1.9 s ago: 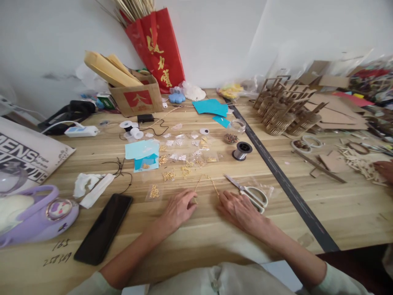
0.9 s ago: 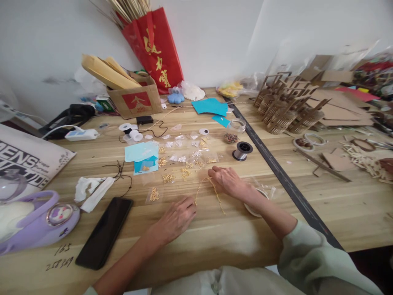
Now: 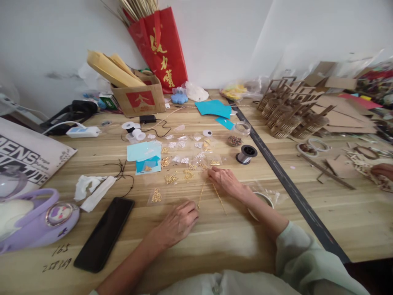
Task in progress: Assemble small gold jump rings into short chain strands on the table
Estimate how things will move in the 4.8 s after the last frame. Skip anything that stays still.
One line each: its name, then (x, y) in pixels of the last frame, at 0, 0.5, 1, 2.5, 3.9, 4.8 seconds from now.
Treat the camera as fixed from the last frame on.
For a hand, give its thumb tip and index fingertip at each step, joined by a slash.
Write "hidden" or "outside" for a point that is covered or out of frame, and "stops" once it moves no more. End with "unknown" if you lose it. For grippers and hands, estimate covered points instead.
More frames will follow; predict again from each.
right hand: (212, 176)/(212, 178) (223, 194)/(227, 197) (228, 203)/(227, 205) (221, 200)/(215, 203) (214, 180)/(211, 183) (226, 210)/(232, 212)

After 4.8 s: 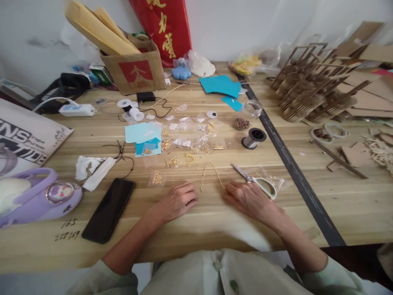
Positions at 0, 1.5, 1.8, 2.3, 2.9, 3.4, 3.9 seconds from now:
left hand: (198, 200)/(197, 202) (199, 185)/(204, 186) (200, 185)/(206, 182) (201, 184)/(200, 185) (201, 188)/(199, 192) (201, 194)/(200, 199) (202, 196)/(200, 202)
right hand: (227, 194)/(233, 197) (222, 185)/(220, 188) (223, 192)/(223, 195) (226, 191)/(227, 197) (228, 188)/(228, 192) (227, 189)/(228, 193) (223, 191)/(209, 184)

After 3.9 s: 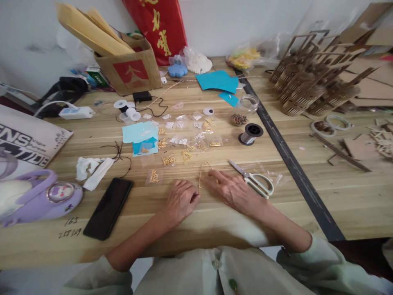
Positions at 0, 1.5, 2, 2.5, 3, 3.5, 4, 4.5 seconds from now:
white-handled scissors: (253, 179) (253, 179) (253, 179) (253, 179) (250, 180) (253, 183) (265, 188) (253, 193)
left hand: (198, 193)/(196, 199) (195, 207)/(203, 200) (195, 208)/(203, 201) (194, 208)/(203, 200) (193, 207)/(203, 201) (200, 182)/(201, 181) (206, 183)/(203, 185) (204, 182)/(205, 184)
right hand: (218, 187)/(204, 181) (209, 187)/(200, 183) (210, 187)/(200, 182) (231, 181)/(218, 177) (253, 183)/(245, 177) (256, 187)/(250, 176) (275, 197)/(264, 180) (258, 200)/(249, 185)

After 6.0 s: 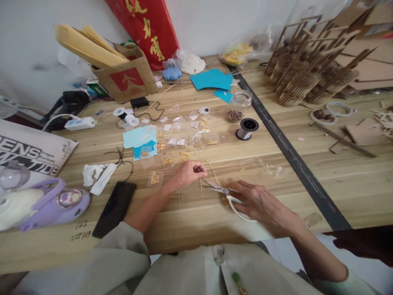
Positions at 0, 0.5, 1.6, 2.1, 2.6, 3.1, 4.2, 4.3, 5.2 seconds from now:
white-handled scissors: (230, 195) (221, 194) (216, 192) (215, 192) (215, 192) (216, 194) (275, 199) (273, 199) (257, 202)
left hand: (207, 175)/(205, 177) (207, 178)/(205, 179) (207, 177)/(205, 179) (207, 177)/(205, 179) (207, 177)/(205, 179) (207, 174)/(205, 176) (233, 190)/(233, 193) (234, 192)/(233, 196) (197, 187)/(198, 187)
right hand: (235, 201)/(226, 191) (226, 199)/(218, 190) (220, 199)/(212, 189) (220, 198)/(213, 190) (219, 199)/(213, 191) (223, 200)/(215, 193) (279, 200)/(276, 191) (279, 200)/(276, 192) (247, 170)/(244, 172)

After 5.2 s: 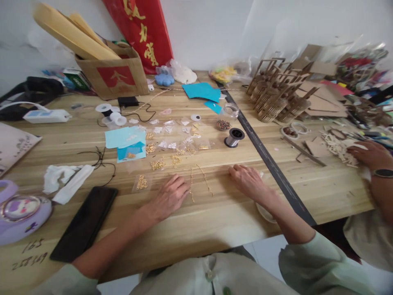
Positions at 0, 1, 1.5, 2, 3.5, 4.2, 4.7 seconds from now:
left hand: (189, 191)/(190, 191) (186, 195)/(192, 193) (187, 198)/(192, 198) (189, 202)/(189, 204) (191, 210)/(188, 212) (179, 186)/(185, 182) (174, 176)/(176, 166)
right hand: (236, 174)/(233, 176) (182, 164)/(180, 166) (196, 167)/(194, 167) (195, 165)/(194, 166) stops

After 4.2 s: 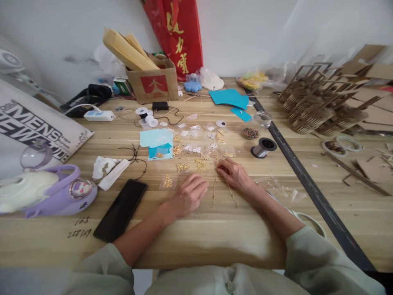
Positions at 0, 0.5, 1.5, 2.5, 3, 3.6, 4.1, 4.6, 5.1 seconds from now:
left hand: (205, 191)/(211, 187) (199, 179)/(201, 170) (198, 178)/(198, 172) (199, 179)/(198, 171) (197, 178)/(196, 175) (196, 177)/(197, 175) (195, 175)/(196, 172) stops

